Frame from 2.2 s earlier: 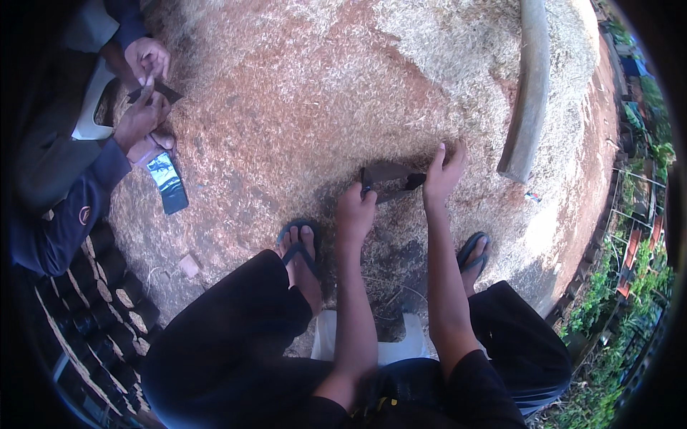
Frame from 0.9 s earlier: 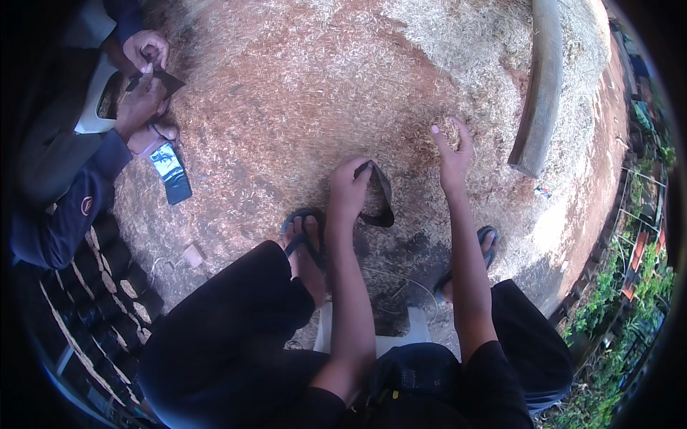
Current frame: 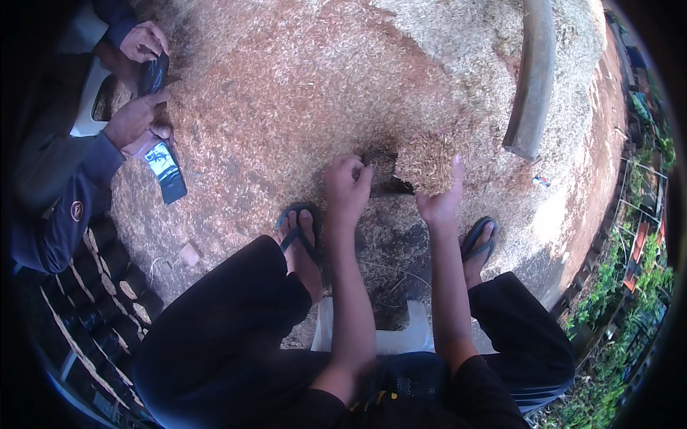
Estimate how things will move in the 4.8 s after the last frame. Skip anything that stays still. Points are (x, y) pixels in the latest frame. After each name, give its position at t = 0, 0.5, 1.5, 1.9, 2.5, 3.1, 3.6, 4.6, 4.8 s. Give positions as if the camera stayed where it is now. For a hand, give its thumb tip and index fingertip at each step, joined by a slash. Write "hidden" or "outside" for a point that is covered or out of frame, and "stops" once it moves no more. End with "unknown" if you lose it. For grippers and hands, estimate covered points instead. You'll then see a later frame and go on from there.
black plastic planting bag: (383, 175) (374, 174) (377, 176) (379, 176) (380, 173) (386, 175) (392, 173) (347, 173) (320, 159)
left hand: (367, 168)/(360, 171) (363, 166)/(357, 171) (360, 170)/(355, 169) (363, 167)/(356, 167) (365, 166)/(359, 166) (361, 170)/(350, 176) (370, 176)/(357, 176) (317, 187)/(314, 194) (300, 189)/(294, 193)
right hand: (454, 153)/(431, 134) (409, 165)/(409, 143) (392, 178)/(398, 156) (395, 183)/(392, 173) (381, 183)/(384, 180) (439, 173)/(443, 170) (416, 186)/(417, 190) (392, 189)/(375, 203) (364, 193)/(359, 205)

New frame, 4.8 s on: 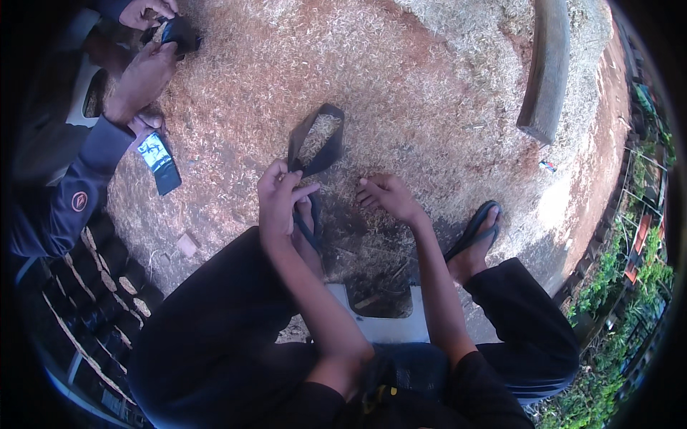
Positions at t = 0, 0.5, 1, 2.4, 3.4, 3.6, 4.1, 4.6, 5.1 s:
black plastic planting bag: (318, 140) (319, 158) (350, 172) (356, 181) (385, 173) (384, 171) (381, 169) (386, 168) (378, 170)
left hand: (297, 173)/(291, 178) (287, 179)/(281, 183) (318, 187)/(314, 186) (337, 166)/(327, 162) (371, 143)/(363, 155) (366, 141)/(360, 152) (363, 142)/(358, 152) (366, 143)/(359, 152) (373, 177)/(346, 143)
right hand: (364, 176)/(359, 188) (364, 151)/(354, 151) (450, 167)/(443, 156) (374, 118)/(376, 93) (452, 142)/(440, 127) (414, 159)/(416, 142) (383, 175)/(390, 147) (411, 160)/(410, 146) (403, 152)/(404, 141)

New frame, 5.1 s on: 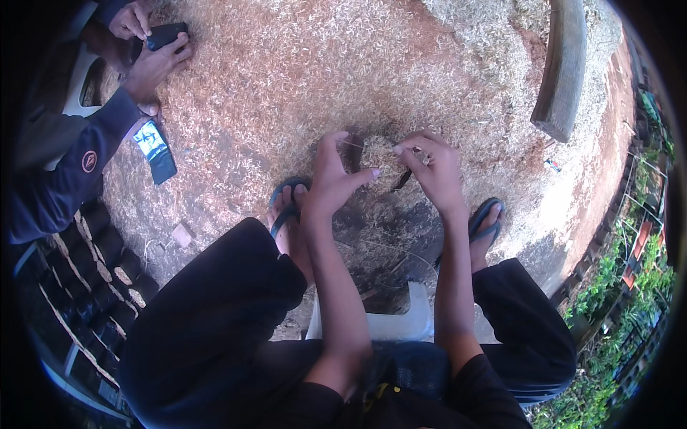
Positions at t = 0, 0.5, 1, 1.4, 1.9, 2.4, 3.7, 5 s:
black plastic planting bag: (379, 162) (379, 162) (379, 148) (386, 151) (384, 156) (376, 151) (374, 150) (393, 153)
left hand: (374, 169)/(346, 133) (363, 165)/(343, 167) (362, 143)/(350, 156) (361, 146)/(351, 158) (367, 156)/(355, 165) (366, 165)/(326, 147) (358, 151)/(349, 157) (380, 131)/(374, 123)
right hand: (406, 144)/(407, 132) (404, 159)/(409, 167) (410, 152)/(413, 161) (420, 159)/(422, 167) (396, 161)/(426, 142) (372, 145)/(407, 122) (371, 147)/(394, 99) (402, 147)/(426, 128)

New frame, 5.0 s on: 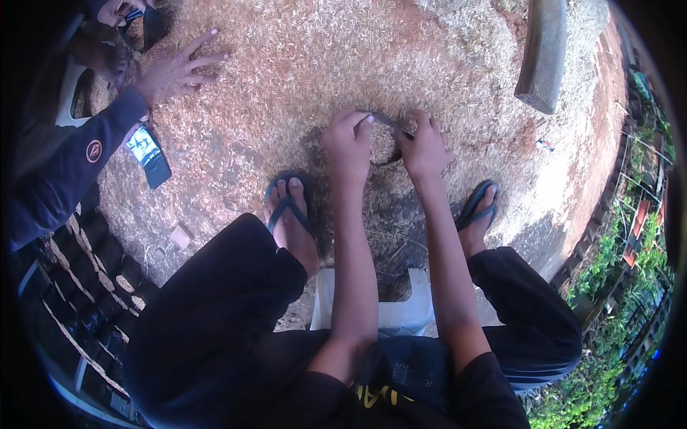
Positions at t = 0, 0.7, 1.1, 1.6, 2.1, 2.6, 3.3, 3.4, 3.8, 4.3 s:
black plastic planting bag: (384, 140) (370, 138) (373, 136) (375, 130) (371, 140) (372, 148) (371, 146) (370, 146) (374, 140) (374, 135)
left hand: (369, 119)/(363, 112) (347, 145)/(345, 157) (356, 155)/(353, 169) (343, 140)/(340, 152) (347, 144)/(334, 160) (366, 173)/(359, 187) (365, 172)/(356, 181) (363, 168)/(354, 179) (357, 146)/(355, 162) (348, 130)/(354, 149)
right hand: (392, 134)/(416, 114) (357, 180)/(361, 153) (372, 175)/(372, 160) (354, 156)/(352, 134) (399, 101)/(388, 87) (306, 98)/(287, 79) (365, 81)/(353, 62) (388, 68)/(388, 48) (467, 92)/(450, 86) (396, 111)/(382, 107)

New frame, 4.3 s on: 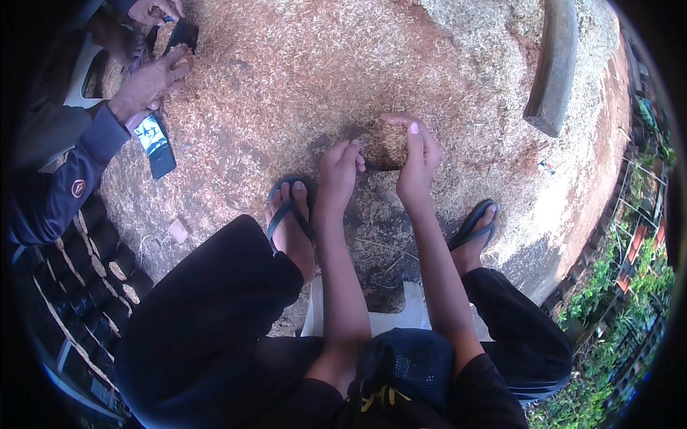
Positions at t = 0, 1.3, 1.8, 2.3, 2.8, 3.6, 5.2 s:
black plastic planting bag: (381, 147) (367, 141) (368, 146) (369, 150) (364, 146) (369, 153) (360, 154)
left hand: (357, 140)/(360, 159) (355, 129)/(353, 127) (354, 149)/(344, 162) (351, 148)/(343, 160) (344, 155)/(339, 161) (359, 164)/(361, 183) (343, 166)/(338, 173)
right hand: (406, 125)/(392, 120) (371, 169)/(359, 144) (387, 177)/(372, 154) (391, 188)/(370, 167) (379, 179)/(357, 158) (398, 196)/(376, 180) (383, 170)/(365, 145)

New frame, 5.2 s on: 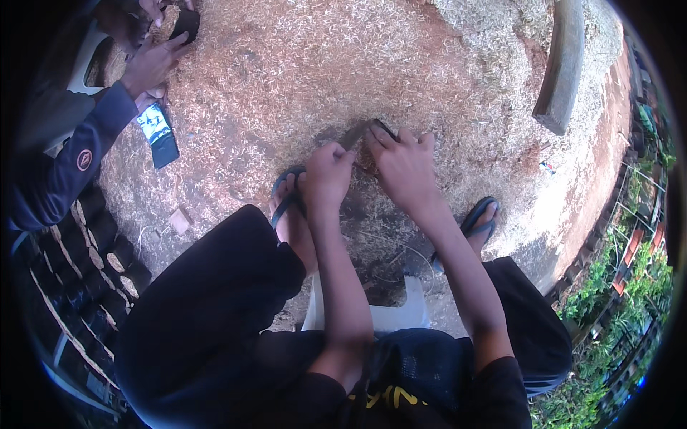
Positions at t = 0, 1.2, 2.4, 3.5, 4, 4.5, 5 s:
left hand: (349, 155)/(344, 162) (353, 160)/(340, 173) (338, 130)/(335, 134) (350, 147)/(331, 145) (389, 152)/(389, 126) (388, 151)/(391, 152) (400, 137)/(391, 132)
right hand: (389, 159)/(372, 134) (428, 102)/(440, 89) (395, 143)/(391, 134) (396, 125)/(401, 99) (447, 134)/(451, 122) (488, 152)/(479, 145) (487, 160)/(478, 150)

